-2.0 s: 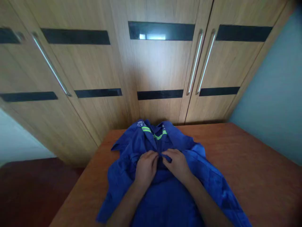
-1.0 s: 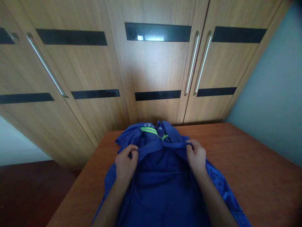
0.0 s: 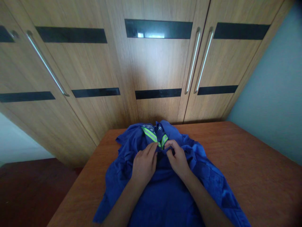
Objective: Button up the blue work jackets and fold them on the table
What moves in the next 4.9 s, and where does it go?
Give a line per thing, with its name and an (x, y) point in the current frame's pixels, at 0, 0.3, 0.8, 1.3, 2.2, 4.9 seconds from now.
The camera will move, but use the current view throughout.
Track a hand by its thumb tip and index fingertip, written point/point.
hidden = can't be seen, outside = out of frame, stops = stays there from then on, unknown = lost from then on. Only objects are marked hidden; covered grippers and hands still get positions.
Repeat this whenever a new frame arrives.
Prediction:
dark blue work jacket: (161, 179) (162, 179) (161, 179) (162, 181) (162, 178) (118, 156)
left hand: (155, 154)/(159, 144) (148, 153)/(156, 150) (152, 156)/(156, 151) (155, 156)/(158, 154) (129, 146)/(132, 146) (112, 151)/(107, 139)
right hand: (169, 149)/(165, 148) (159, 157)/(159, 153) (161, 155)/(159, 155) (163, 155)/(158, 155) (191, 138)/(188, 141) (175, 177)/(171, 162)

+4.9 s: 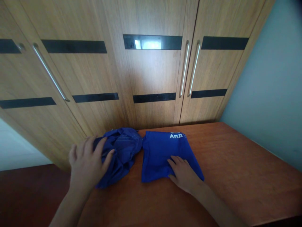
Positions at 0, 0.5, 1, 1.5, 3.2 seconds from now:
dark blue work jacket: (118, 154) (112, 155) (90, 153) stops
bright blue work jacket: (168, 156) (172, 165) (191, 167) (167, 164) (162, 168)
left hand: (112, 151)/(107, 140) (129, 161)/(129, 150) (153, 164)/(152, 158) (127, 113)/(127, 108) (155, 109)/(152, 104)
right hand: (171, 175)/(167, 161) (187, 147)/(185, 148) unknown

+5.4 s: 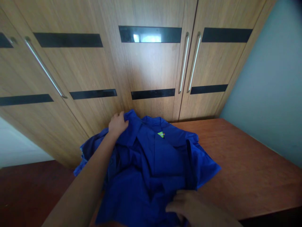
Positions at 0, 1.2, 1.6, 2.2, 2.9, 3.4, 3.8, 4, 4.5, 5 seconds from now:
left hand: (128, 119)/(125, 113) (167, 196)/(175, 198) (164, 173)/(164, 180) (164, 174)/(165, 181) (161, 175)/(161, 180) (141, 199)/(144, 203) unknown
right hand: (172, 221)/(171, 217) (171, 161)/(168, 158) (167, 170)/(165, 162) (169, 169)/(163, 169) (161, 182)/(157, 187) (197, 156)/(195, 159) (189, 160)/(180, 153) (171, 172)/(165, 169) (171, 174)/(169, 175) (172, 169)/(167, 172)

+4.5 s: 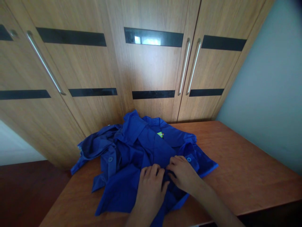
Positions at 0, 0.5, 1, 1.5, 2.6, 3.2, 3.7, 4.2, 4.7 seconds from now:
left hand: (164, 181)/(166, 174) (161, 169)/(166, 166) (158, 170)/(167, 166) (144, 179)/(153, 165) (160, 165)/(162, 164) (158, 162)/(165, 162) (143, 150)/(147, 149) (141, 155)/(148, 146) (158, 157)/(167, 155)
right hand: (170, 172)/(168, 173) (172, 166)/(167, 169) (174, 158)/(171, 160) (192, 154)/(187, 149) (167, 162)/(165, 165) (167, 159)/(165, 159) (186, 146)/(182, 144) (167, 149)/(167, 146) (167, 149)/(167, 150)

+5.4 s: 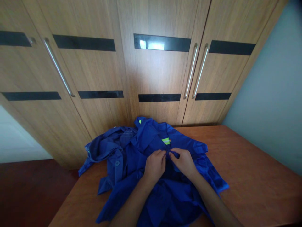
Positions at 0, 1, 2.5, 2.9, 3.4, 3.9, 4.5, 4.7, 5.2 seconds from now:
bright blue work jacket: (164, 175) (165, 176) (165, 176) (165, 177) (170, 176) (168, 177) stops
left hand: (164, 156)/(168, 155) (147, 148)/(150, 150) (159, 151)/(162, 144) (158, 152)/(163, 146) (140, 141)/(141, 138) (149, 150)/(151, 136) (164, 154)/(164, 150) (161, 153)/(164, 152) (160, 153)/(164, 153)
right hand: (171, 152)/(168, 154) (186, 155)/(180, 152) (165, 149)/(165, 154) (165, 147)/(163, 150) (195, 130)/(192, 129) (183, 147)/(177, 140) (168, 150)/(166, 151) (168, 152)/(165, 153) (167, 150)/(162, 149)

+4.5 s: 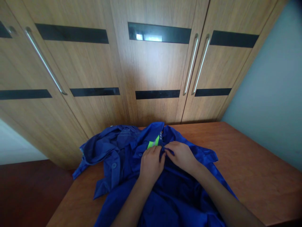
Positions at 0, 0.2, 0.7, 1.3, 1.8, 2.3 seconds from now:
bright blue work jacket: (166, 178) (166, 178) (166, 178) (167, 178) (166, 178) (175, 174)
left hand: (163, 153)/(163, 150) (160, 152)/(163, 151) (159, 152)/(164, 153) (157, 153)/(163, 151) (157, 152)/(162, 148) (124, 150)/(126, 138)
right hand: (167, 150)/(165, 151) (167, 151)/(164, 152) (166, 149)/(161, 148) (166, 149)/(164, 150) (168, 144)/(165, 144) (223, 135)/(221, 131)

